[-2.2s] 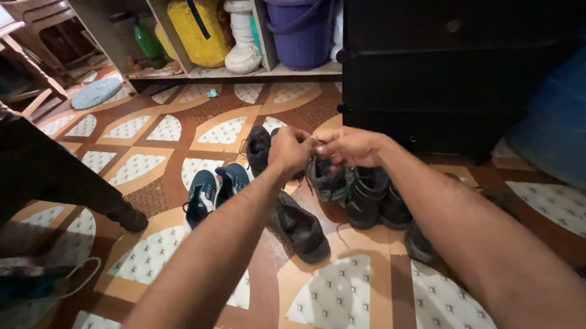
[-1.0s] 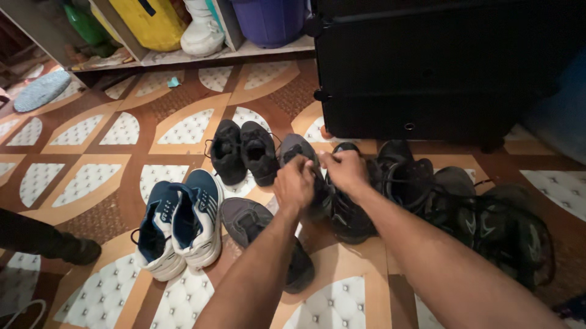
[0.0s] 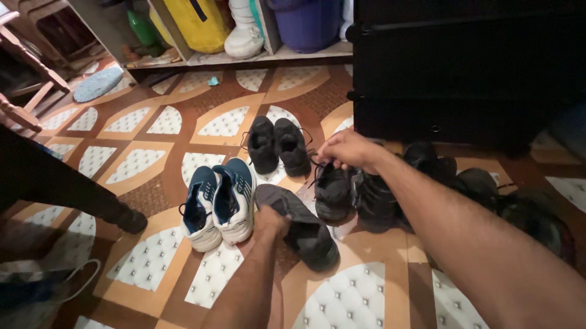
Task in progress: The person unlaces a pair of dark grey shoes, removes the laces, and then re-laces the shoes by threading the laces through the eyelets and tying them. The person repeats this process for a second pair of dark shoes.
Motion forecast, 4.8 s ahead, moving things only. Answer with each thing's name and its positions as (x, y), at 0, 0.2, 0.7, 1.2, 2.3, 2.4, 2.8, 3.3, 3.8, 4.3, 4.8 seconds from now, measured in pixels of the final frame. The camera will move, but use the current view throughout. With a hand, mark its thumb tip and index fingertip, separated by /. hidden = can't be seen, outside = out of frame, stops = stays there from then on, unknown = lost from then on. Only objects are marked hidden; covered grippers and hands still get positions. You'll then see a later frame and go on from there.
dark grey sneaker (unlaced): (299, 227) (310, 231) (314, 238) stops
black shoelace: (316, 171) (318, 176) (318, 177) (330, 143) (314, 165) (335, 163) (368, 140) (407, 138) (325, 173) (295, 176) (270, 178)
left hand: (288, 220)/(269, 212) (295, 226)/(285, 211) (297, 169)/(304, 165) (251, 166)/(244, 168) (330, 164)/(323, 167) (350, 168)/(344, 163) (382, 142)/(383, 156) (440, 150)/(418, 143) (331, 134)/(325, 133) (302, 133)/(299, 132) (282, 145)/(278, 143)
right hand: (323, 156)/(320, 159) (319, 162)/(314, 166) (332, 171)/(329, 176) (436, 120)/(440, 138) (412, 150)/(413, 158) (407, 148)/(406, 159) (441, 144)/(448, 151) (481, 197)/(494, 211) (537, 263)/(531, 243) (461, 169)/(466, 164) (393, 170)/(391, 164)

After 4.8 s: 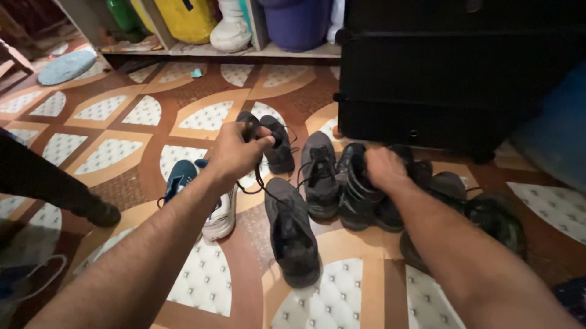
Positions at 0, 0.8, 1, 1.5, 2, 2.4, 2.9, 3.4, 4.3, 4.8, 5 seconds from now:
black shoelace: (255, 174) (262, 155) (264, 152) (325, 122) (333, 130) (345, 95) (105, 82) (170, 150) (169, 157) (176, 160) (182, 162)
left hand: (268, 141)/(264, 140) (280, 116)/(274, 116) (286, 109)/(277, 108) (342, 92)/(341, 105) (353, 107)/(352, 125) (253, 138)/(238, 143) (48, 62)/(61, 68) (136, 55)/(151, 69) (152, 60)/(165, 74) (169, 68)/(180, 81) (177, 68)/(187, 80)
right hand: (372, 170)/(370, 164) (364, 115)/(360, 113) (345, 92)/(341, 99) (356, 59)/(352, 76) (355, 86)/(350, 100) (442, 61)/(427, 68) (410, 138)/(409, 132) (407, 159)/(402, 159) (402, 165)/(410, 166) (404, 160)/(404, 165) (408, 138)/(403, 143)

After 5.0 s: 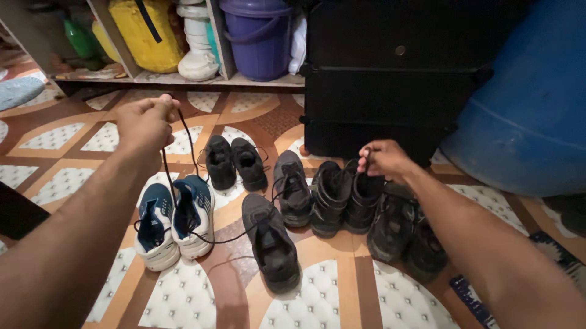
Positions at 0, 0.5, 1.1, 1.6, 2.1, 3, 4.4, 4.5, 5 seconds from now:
dark grey sneaker (unlaced): (270, 242) (270, 242) (270, 242) (270, 242) (270, 242) (270, 242) (280, 242) (281, 239) (263, 232)
black shoelace: (170, 181) (240, 225) (289, 151) (228, 209) (293, 133) (293, 143) (308, 192) (308, 190) (309, 198)
left hand: (169, 98)/(177, 108) (301, 124)/(298, 114) (287, 153)/(287, 159) (272, 140)/(276, 150) (221, 146)/(226, 157) (216, 156)/(217, 166) (280, 216)/(269, 215) (278, 217)/(271, 214) (268, 217)/(267, 212)
right hand: (366, 151)/(363, 156) (323, 129)/(324, 134) (354, 126)/(355, 131) (320, 137)/(325, 127) (366, 118)/(366, 127) (364, 133)/(365, 141) (290, 202)/(288, 204) stops

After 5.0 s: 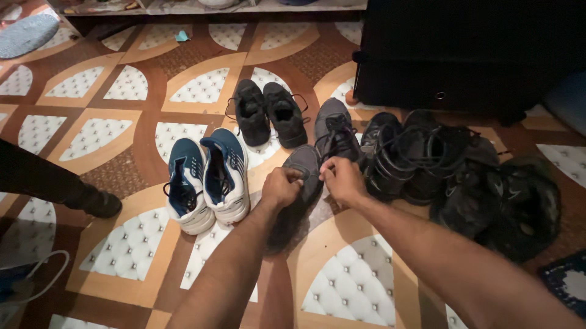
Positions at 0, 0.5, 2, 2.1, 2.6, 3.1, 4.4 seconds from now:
dark grey sneaker (unlaced): (295, 199) (292, 198) (292, 186) (292, 185) (293, 197) (304, 215) (352, 145)
black shoelace: (353, 163) (336, 164) (313, 170) (311, 170) (308, 166) (287, 173) (281, 107)
left hand: (300, 182)/(299, 175) (301, 177)/(306, 175) (299, 176)/(299, 176) (300, 174)/(298, 179) (296, 167)/(289, 152) (275, 156)/(272, 158) (200, 69)/(210, 76)
right hand: (326, 170)/(324, 172) (313, 171)/(314, 172) (310, 175)/(308, 170) (310, 176)/(309, 170) (310, 175)/(314, 168) (299, 186)/(314, 146) (375, 110)/(384, 94)

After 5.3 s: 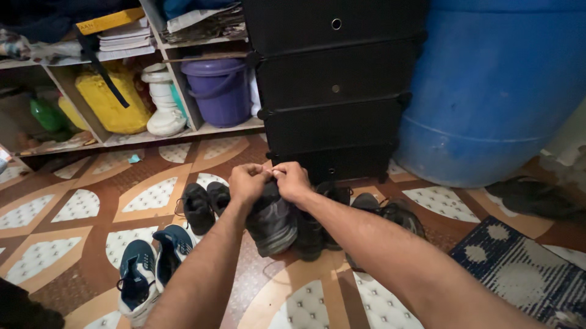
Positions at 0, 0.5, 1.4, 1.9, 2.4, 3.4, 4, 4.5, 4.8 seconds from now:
dark grey sneaker (unlaced): (272, 215) (270, 211) (238, 231) (269, 212) (269, 212) (273, 219) (273, 219) (273, 209) (274, 217)
black shoelace: (271, 172) (270, 270) (261, 187) (270, 185) (267, 189) (266, 192) (260, 191) stops
left hand: (269, 173)/(263, 171) (253, 192)/(243, 187) (223, 215)/(220, 212) (255, 199)/(255, 191) (257, 201)/(254, 184) (259, 202)/(258, 180) (259, 201)/(253, 186) (261, 198)/(252, 179) (257, 194)/(254, 181)
right hand: (274, 171)/(271, 172) (278, 171)/(275, 176) (298, 160)/(293, 163) (273, 185)/(274, 187) (271, 185)/(268, 189) (268, 187)/(264, 194) (265, 188)/(261, 192) (261, 185)/(259, 187) (261, 186)/(260, 185)

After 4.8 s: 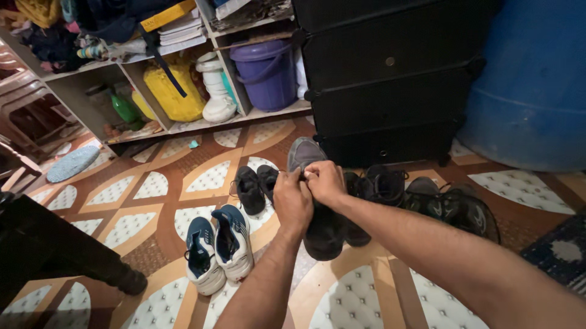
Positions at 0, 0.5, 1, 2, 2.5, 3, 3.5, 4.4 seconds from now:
dark grey sneaker (unlaced): (319, 203) (322, 206) (328, 212) (331, 210) (322, 192) (334, 186) (360, 184) (306, 218)
black shoelace: (304, 176) (310, 177) (311, 179) (304, 181) (297, 169) (283, 171) (236, 158) (213, 187)
left hand: (301, 180)/(299, 167) (303, 179)/(304, 168) (305, 181)/(305, 170) (299, 183)/(297, 173) (293, 174)/(290, 169) (267, 176)/(269, 176) (119, 161)/(128, 154) (174, 128)/(186, 136)
right hand: (306, 172)/(305, 170) (312, 172)/(308, 175) (315, 176)/(314, 177) (310, 182)/(317, 156) (342, 182)/(344, 181) (356, 172)/(358, 158) (380, 175)/(383, 158) (317, 231)/(336, 197)

